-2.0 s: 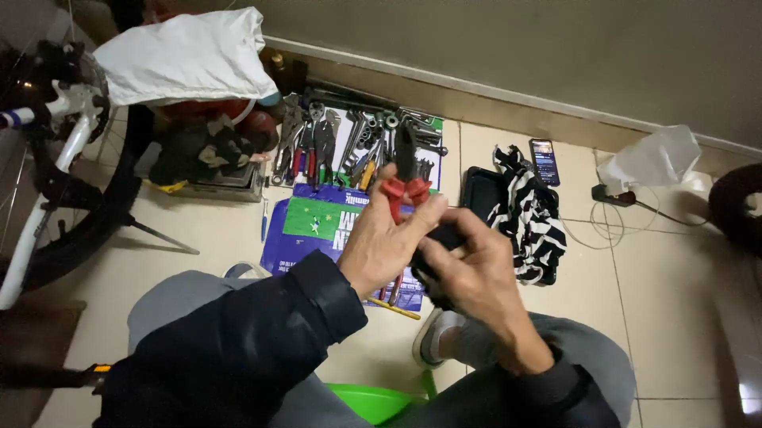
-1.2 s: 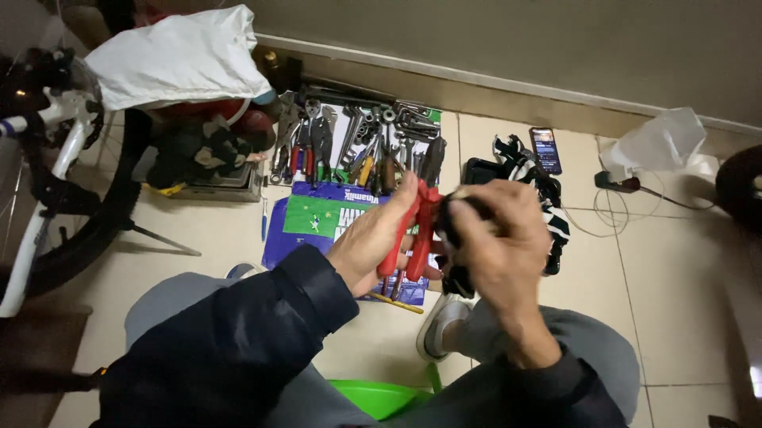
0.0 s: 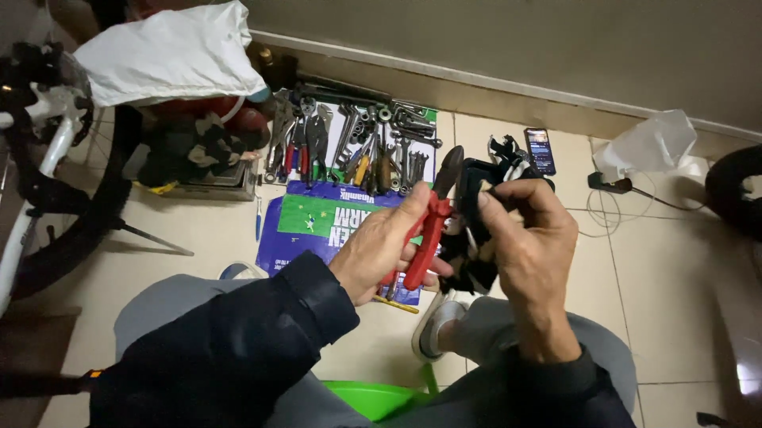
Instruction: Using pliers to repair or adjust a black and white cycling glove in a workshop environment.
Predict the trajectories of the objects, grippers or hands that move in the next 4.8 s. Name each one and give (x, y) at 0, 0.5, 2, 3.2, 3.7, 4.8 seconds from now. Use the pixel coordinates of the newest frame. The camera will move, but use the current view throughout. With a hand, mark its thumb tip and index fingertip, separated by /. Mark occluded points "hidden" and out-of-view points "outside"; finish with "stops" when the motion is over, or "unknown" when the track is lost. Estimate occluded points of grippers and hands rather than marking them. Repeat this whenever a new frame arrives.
black and beige patterned rag: (474, 244) (457, 229) (460, 242) (477, 250) (466, 246) (467, 245)
left hand: (424, 186)/(440, 221) (433, 188)/(453, 229) (441, 225)/(434, 242) (447, 240)/(426, 210) (429, 237)/(416, 188) (425, 235)/(416, 188)
right hand: (461, 211)/(480, 199) (458, 205)/(457, 201) (459, 206)/(450, 201) (506, 183)/(506, 171) (473, 200)/(471, 193) (481, 192)/(480, 186)

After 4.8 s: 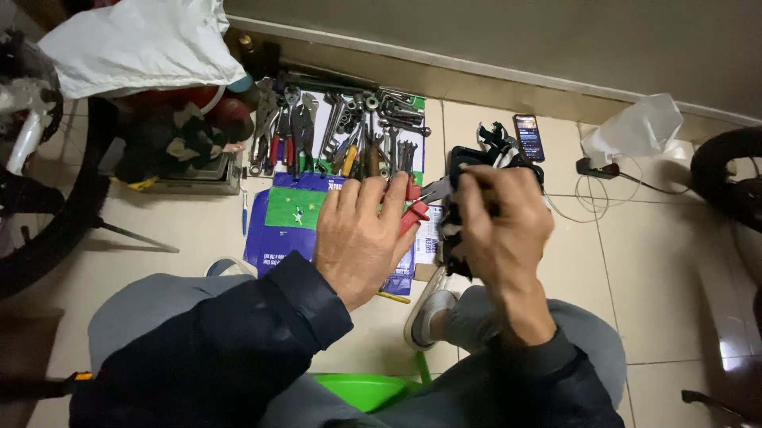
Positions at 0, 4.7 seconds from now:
bright red-handled pliers: (417, 203) (291, 129)
black and beige patterned rag: (456, 232) (530, 276)
left hand: (413, 223)/(403, 174) (376, 281)/(370, 285)
right hand: (469, 178)/(469, 171) (518, 288)/(525, 256)

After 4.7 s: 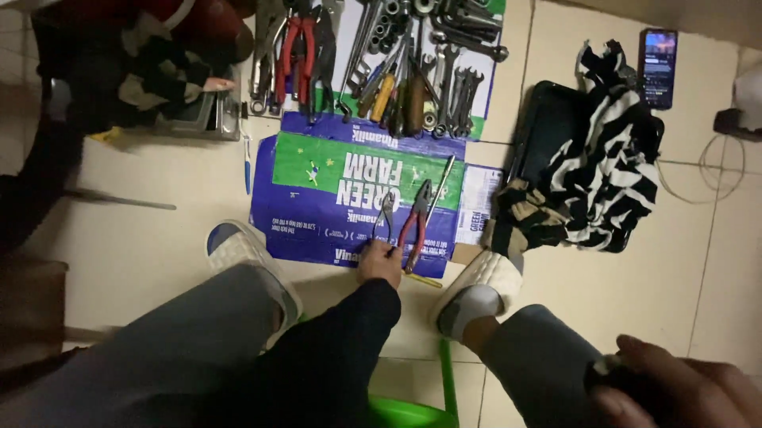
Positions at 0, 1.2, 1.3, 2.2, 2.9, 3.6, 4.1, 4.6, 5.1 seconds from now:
gray all-metal pliers: (386, 224) (381, 219) (384, 215) (468, 311) (478, 226) (467, 306) (470, 253) (484, 261) (467, 291)
black and beige patterned rag: (625, 383) (659, 384) (664, 386) (718, 416) (482, 374) (505, 397) outside outside outside
left hand: (399, 250)/(392, 252) (392, 235)/(370, 227) (393, 235)/(371, 227) (441, 335)/(462, 338) (449, 269)/(475, 237) (462, 325)/(493, 267) (424, 270)/(468, 234) (427, 280)/(491, 270) (432, 286)/(466, 317)
right hand: (599, 393)/(622, 344) (636, 390)/(660, 337) (646, 387)/(665, 340) outside (478, 325)/(487, 301) (525, 315)/(538, 304) (519, 367)/(531, 357) (622, 372)/(645, 350) (488, 364)/(493, 356)

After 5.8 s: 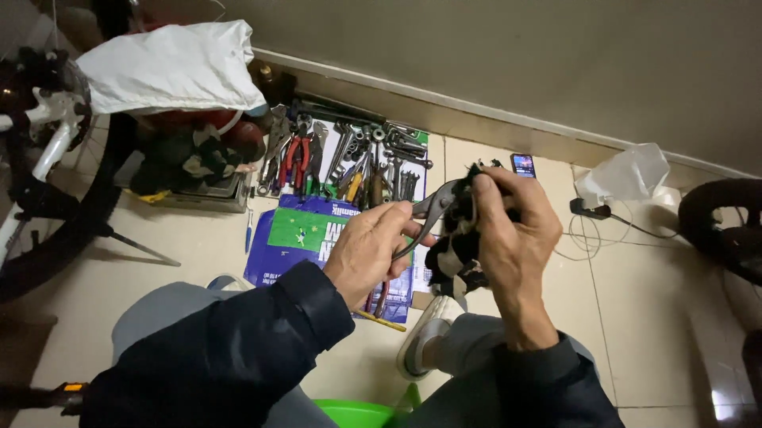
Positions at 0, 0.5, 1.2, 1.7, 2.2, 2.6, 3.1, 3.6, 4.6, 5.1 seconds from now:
black and beige patterned rag: (457, 244) (445, 249) (445, 274) (452, 256) (447, 254) (443, 255) (452, 246) (432, 257) (440, 257) (463, 247)
left hand: (404, 206)/(428, 213) (398, 203)/(419, 205) (416, 219)/(429, 227) (428, 244)/(433, 204) (401, 200)/(427, 224) (397, 200)/(419, 224) (393, 190)/(421, 213) (405, 199)/(416, 253) (419, 223)/(425, 208) (407, 204)/(425, 209)
right hand: (481, 178)/(485, 167) (447, 203)/(448, 193) (466, 199)/(459, 176) (467, 198)/(465, 186) (445, 210)/(450, 195) (440, 211)/(443, 200) (464, 206)/(466, 199) (433, 204)/(435, 200) (446, 200)/(446, 195) (504, 181)/(505, 173)

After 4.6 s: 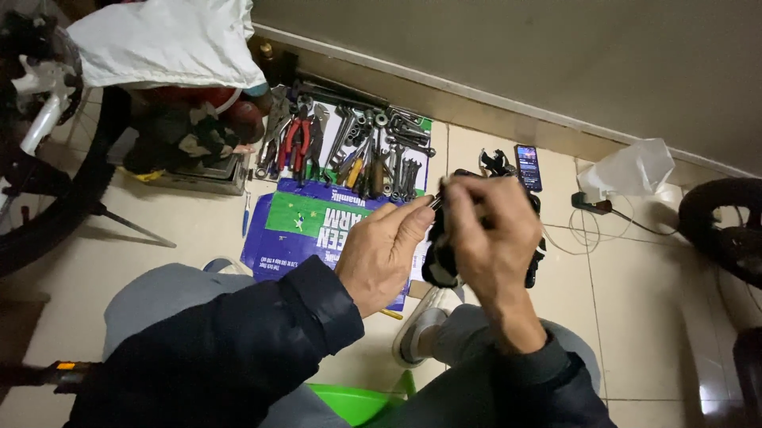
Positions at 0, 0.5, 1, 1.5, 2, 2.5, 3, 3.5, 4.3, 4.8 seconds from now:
gray all-metal pliers: (433, 204) (434, 208) (417, 225) (423, 210) (427, 205) (432, 210) (426, 206) (424, 203) (427, 215) (419, 212)
black and beige patterned rag: (443, 246) (467, 238) (436, 245) (453, 240) (447, 245) (457, 242) (444, 248) (431, 261) (450, 246) (442, 255)
left hand: (423, 210)/(429, 195) (412, 191)/(429, 197) (427, 204)/(435, 194) (438, 221)/(434, 197) (434, 222)/(428, 191) (441, 238)/(432, 197) (421, 195)/(431, 190) (431, 212)/(438, 199) (438, 231)/(444, 223) (412, 181)/(430, 236)
right hand: (451, 188)/(452, 182) (513, 170)/(514, 162) (442, 197)/(448, 186) (470, 182)/(478, 173) (457, 188)/(460, 182) (482, 179)/(485, 168) (455, 192)/(456, 179) (429, 215)/(431, 202) (457, 190)/(461, 177) (429, 211)/(431, 204)

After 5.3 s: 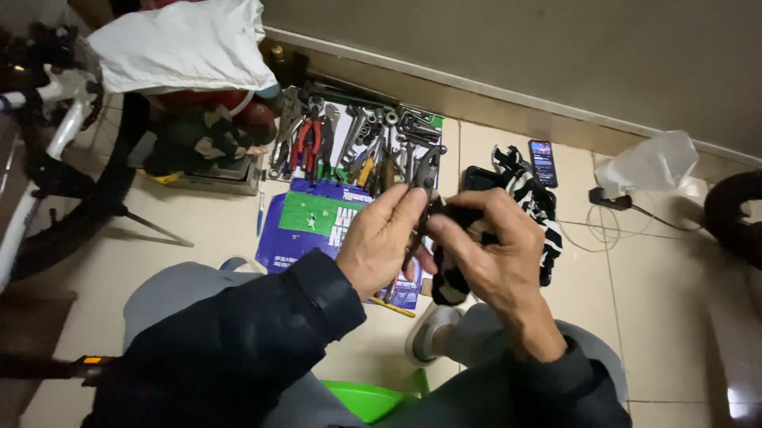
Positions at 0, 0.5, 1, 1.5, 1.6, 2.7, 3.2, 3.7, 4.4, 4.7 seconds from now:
gray all-metal pliers: (421, 200) (433, 202) (435, 208) (417, 201) (413, 200) (417, 206) (413, 207) (424, 198) (409, 182) (420, 212)
black and beige patterned rag: (454, 256) (466, 265) (463, 262) (458, 243) (451, 243) (439, 259) (438, 263) (450, 274) (419, 280) (459, 236)
left hand: (417, 193)/(437, 204) (430, 200)/(431, 216) (438, 207)/(434, 195) (424, 207)/(424, 195) (421, 211)/(423, 199) (419, 216)/(428, 196) (415, 218)/(429, 196) (418, 193)/(418, 183) (416, 183)/(424, 194) (414, 187)/(432, 201)
right hand: (433, 219)/(449, 197) (455, 223)/(456, 210) (457, 222)/(453, 216) (456, 211)/(460, 198) (447, 206)/(446, 198) (432, 207)/(429, 200) (431, 213)/(429, 204) (435, 237)/(438, 214) (402, 236)/(410, 218) (476, 188)/(492, 180)

